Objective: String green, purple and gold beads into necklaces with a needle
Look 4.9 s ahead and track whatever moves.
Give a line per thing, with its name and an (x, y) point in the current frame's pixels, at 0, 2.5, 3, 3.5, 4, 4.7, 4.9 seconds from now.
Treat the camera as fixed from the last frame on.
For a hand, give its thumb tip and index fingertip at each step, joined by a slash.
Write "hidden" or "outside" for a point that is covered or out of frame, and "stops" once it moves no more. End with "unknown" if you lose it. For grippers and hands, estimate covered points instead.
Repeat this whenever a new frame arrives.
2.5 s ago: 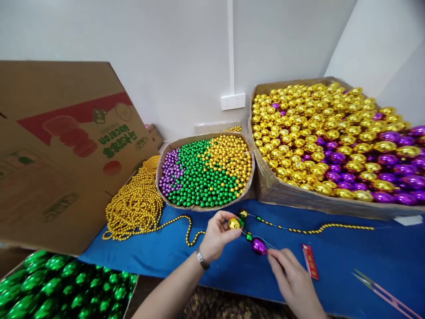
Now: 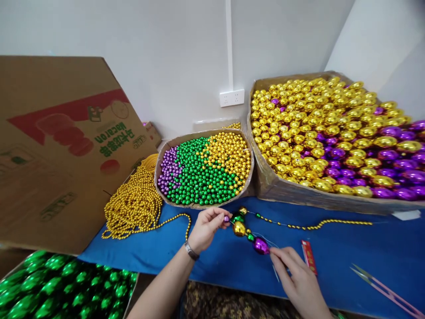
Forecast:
long threading needle: (270, 251) (338, 213) (263, 231) (241, 243) (241, 243) (248, 249) (248, 249)
medium purple bead: (261, 246) (227, 215) stops
small green bead: (251, 237) (224, 222) stops
medium gold bead: (240, 229) (228, 229) stops
small purple bead: (226, 219) (232, 237) stops
large green bead: hidden hidden (110, 245) (213, 216) (216, 217) (231, 232) (234, 235)
left hand: (225, 214)/(228, 214) (120, 283)/(120, 283) (116, 242)/(110, 241) (206, 212)/(210, 207) (214, 216)/(213, 208) (231, 239)/(225, 219) (236, 245)/(230, 222)
right hand: (274, 257)/(267, 251) (326, 239)/(314, 230) (273, 256)/(263, 246) (264, 267)/(252, 257) (262, 266)/(251, 257) stops

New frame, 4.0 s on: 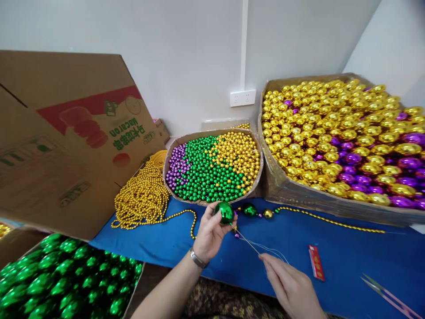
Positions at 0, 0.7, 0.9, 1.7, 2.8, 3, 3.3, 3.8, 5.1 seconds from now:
long threading needle: (248, 241) (254, 248) (255, 248) (251, 221) (251, 222) (250, 222) (267, 245) (285, 220) hidden
large green bead: (224, 214) (239, 229) (242, 232) (263, 238) (259, 235) (259, 235) (258, 238) (268, 228) (265, 223)
small gold bead: hidden hidden hidden hidden (235, 207) (235, 208) (249, 228) hidden (278, 228)
left hand: (222, 213)/(220, 205) (239, 236)/(232, 217) (244, 242)/(238, 220) (219, 184)/(222, 185) (237, 203)/(241, 204) (238, 204)/(242, 205) (252, 223)/(251, 224) (298, 203)/(302, 208) (349, 157)/(352, 150)
right hand: (268, 265)/(257, 255) (266, 264)/(257, 255) (266, 263)/(256, 254) (279, 262)/(271, 253) (277, 259)/(268, 249) (277, 259)/(269, 250) (274, 252)/(267, 245) (284, 231)/(273, 227) unknown

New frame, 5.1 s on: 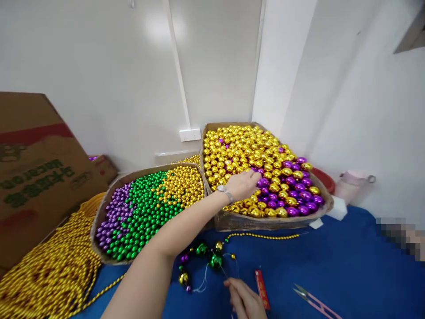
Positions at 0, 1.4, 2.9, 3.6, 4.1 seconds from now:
medium purple bead: hidden (177, 253) (205, 280) stops
left hand: (255, 186)/(256, 180) (175, 250)/(181, 240) (162, 242)/(166, 246) (177, 256)/(180, 248) (178, 256)/(181, 249)

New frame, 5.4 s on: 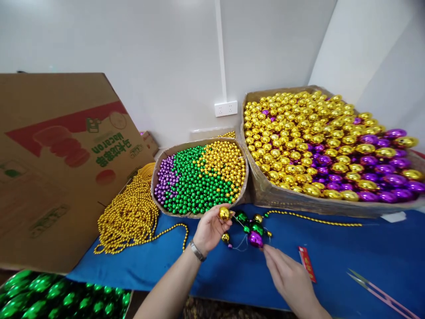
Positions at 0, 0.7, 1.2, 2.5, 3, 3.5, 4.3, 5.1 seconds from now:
long threading needle: (242, 226) (247, 237) (247, 235) (247, 240) (251, 241) (244, 237) (239, 241) (244, 244)
medium purple bead: (256, 239) (253, 241) (254, 241) (253, 245) (254, 248) (253, 251) stops
medium gold bead: (224, 214) (233, 224) (234, 222) (234, 226) (243, 227) (239, 228) (232, 233) (232, 230)
small green bead: (246, 229) (243, 234) (245, 232) (245, 236) (250, 238) (247, 240) (242, 243) (242, 240)
left hand: (220, 208)/(229, 205) (231, 219)/(234, 214) (237, 229)/(235, 214) (237, 234)/(236, 217) (223, 228)/(223, 202) (173, 194)/(174, 194) (178, 194)/(179, 192) (217, 211)/(218, 210)
right hand: (269, 255)/(261, 247) (266, 256)/(260, 248) (267, 254)/(259, 248) (263, 259)/(258, 252) (259, 252)/(254, 237) (260, 254)/(254, 240) (257, 258)/(252, 245) (260, 257)/(254, 243)

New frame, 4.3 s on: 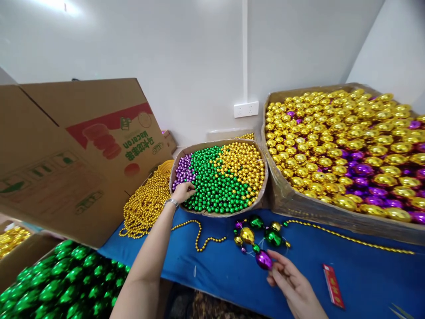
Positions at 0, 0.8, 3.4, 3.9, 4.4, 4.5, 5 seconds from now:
long threading needle: (254, 245) (260, 249) hidden (355, 233) (256, 247) (240, 260) (248, 265)
beaded necklace strand: (286, 223) (286, 223) (277, 227) stops
medium purple bead: (264, 260) (266, 258) (209, 235) stops
medium gold bead: (247, 236) (247, 233) (224, 244) stops
small green bead: (256, 248) (257, 245) (217, 238) stops
small purple bead: hidden (235, 214) (232, 252) stops
large green bead: hidden hidden hidden hidden (136, 251) (165, 244) (219, 240)
left hand: (194, 191)/(195, 189) (233, 211)/(234, 211) (198, 238)/(197, 229) (139, 287)/(137, 289) (139, 229)/(149, 233) (158, 224)/(166, 228) (215, 228)/(221, 225)
right hand: (274, 266)/(268, 251) (277, 266)/(271, 250) (422, 261)/(413, 254) (337, 262)/(325, 252) (276, 285)/(264, 273) (265, 294)/(252, 281) (274, 300)/(259, 287)

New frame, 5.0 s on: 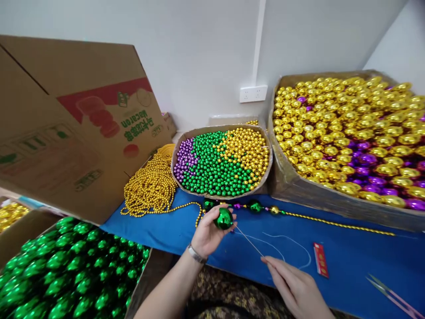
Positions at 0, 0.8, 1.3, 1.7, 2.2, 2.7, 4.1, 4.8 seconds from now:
long threading needle: (250, 241) (254, 243) (253, 243) (252, 242) (260, 246) (258, 217) (274, 239) (303, 210)
large green bead: (223, 219) (234, 210) (232, 210) (233, 211) (250, 228) (271, 238) (267, 231) (287, 234)
small gold bead: hidden hidden hidden hidden hidden hidden (262, 220) (295, 236)
left hand: (219, 208)/(225, 206) (225, 202)/(229, 199) (224, 202)/(228, 199) (227, 204)/(229, 202) (249, 228)/(246, 215) (239, 178)/(241, 176) (263, 216)/(262, 212) (345, 180)/(346, 189)
right hand: (273, 270)/(259, 259) (277, 275)/(263, 263) (276, 272)/(262, 262) (274, 271)/(262, 261) (272, 262)/(261, 254) (283, 260)/(274, 254) (278, 247)/(271, 240) (303, 224)/(288, 219)

